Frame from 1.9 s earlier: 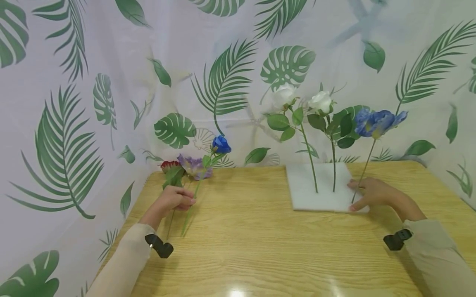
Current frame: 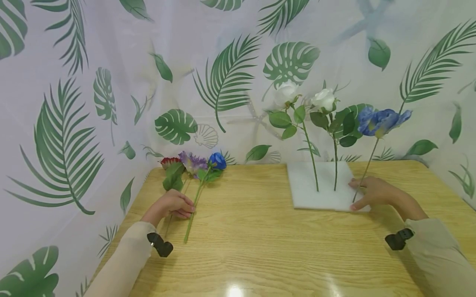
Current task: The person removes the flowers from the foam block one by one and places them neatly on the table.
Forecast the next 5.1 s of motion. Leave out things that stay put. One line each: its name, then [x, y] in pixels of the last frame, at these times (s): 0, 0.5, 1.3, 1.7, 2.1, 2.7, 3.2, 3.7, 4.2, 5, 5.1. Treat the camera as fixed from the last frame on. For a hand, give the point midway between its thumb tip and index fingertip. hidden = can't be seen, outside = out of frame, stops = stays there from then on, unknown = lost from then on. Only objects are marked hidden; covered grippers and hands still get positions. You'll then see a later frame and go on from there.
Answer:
left hand: [206, 203] [207, 203] [208, 197] [222, 185] [260, 171] [299, 166] [313, 167] [316, 167] [319, 164] stops

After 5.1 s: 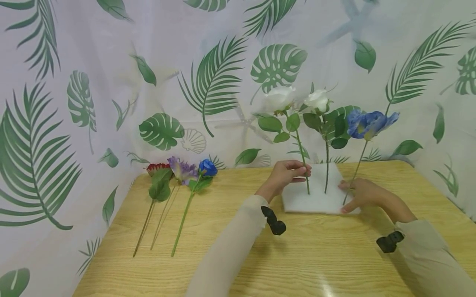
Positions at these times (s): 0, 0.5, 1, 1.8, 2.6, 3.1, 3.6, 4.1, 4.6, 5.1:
large white rose with light green leaves: [297, 132] [292, 132] [290, 132] [290, 134] [302, 128] [287, 129] [265, 131] [242, 135] [224, 144] [221, 159]
left hand: [310, 167] [306, 167] [305, 167] [306, 167] [305, 167] [292, 166] [273, 165] [250, 166] [233, 173] [227, 182]

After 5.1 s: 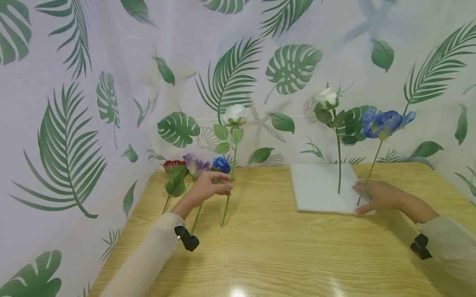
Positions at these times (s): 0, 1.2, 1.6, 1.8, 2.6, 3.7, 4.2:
large white rose with light green leaves: [234, 157] [234, 182] [234, 189] stops
left hand: [240, 179] [237, 199] [238, 203] [237, 205] [236, 207] stops

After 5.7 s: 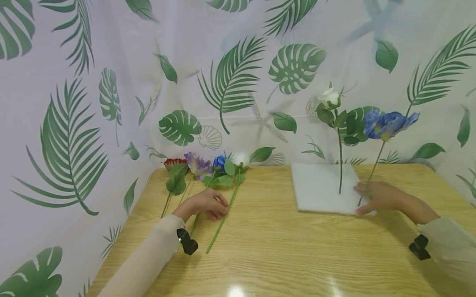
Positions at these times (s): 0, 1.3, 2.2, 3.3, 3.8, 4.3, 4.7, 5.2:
left hand: [236, 204] [304, 165] [334, 166] [344, 167] stops

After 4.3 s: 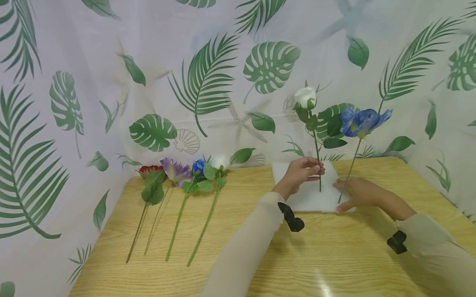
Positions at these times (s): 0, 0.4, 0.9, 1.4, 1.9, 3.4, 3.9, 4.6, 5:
small white rose with dark green leaves: [315, 134] [316, 134] [314, 134] [306, 124] [302, 125] [289, 132] [270, 129] [248, 133] [238, 138]
left hand: [323, 165] [322, 165] [321, 164] [316, 153] [311, 155] [285, 162] [271, 160] [250, 163] [244, 168]

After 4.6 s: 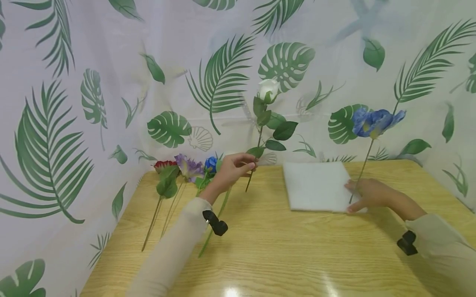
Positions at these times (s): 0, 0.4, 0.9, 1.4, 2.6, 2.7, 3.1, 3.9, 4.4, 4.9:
small white rose with dark green leaves: [261, 132] [251, 137] [246, 148] [245, 163] [247, 184] [246, 185] [243, 188] stops
left hand: [262, 162] [256, 166] [250, 173] [249, 183] [249, 200] [249, 201] [247, 203] [243, 204] stops

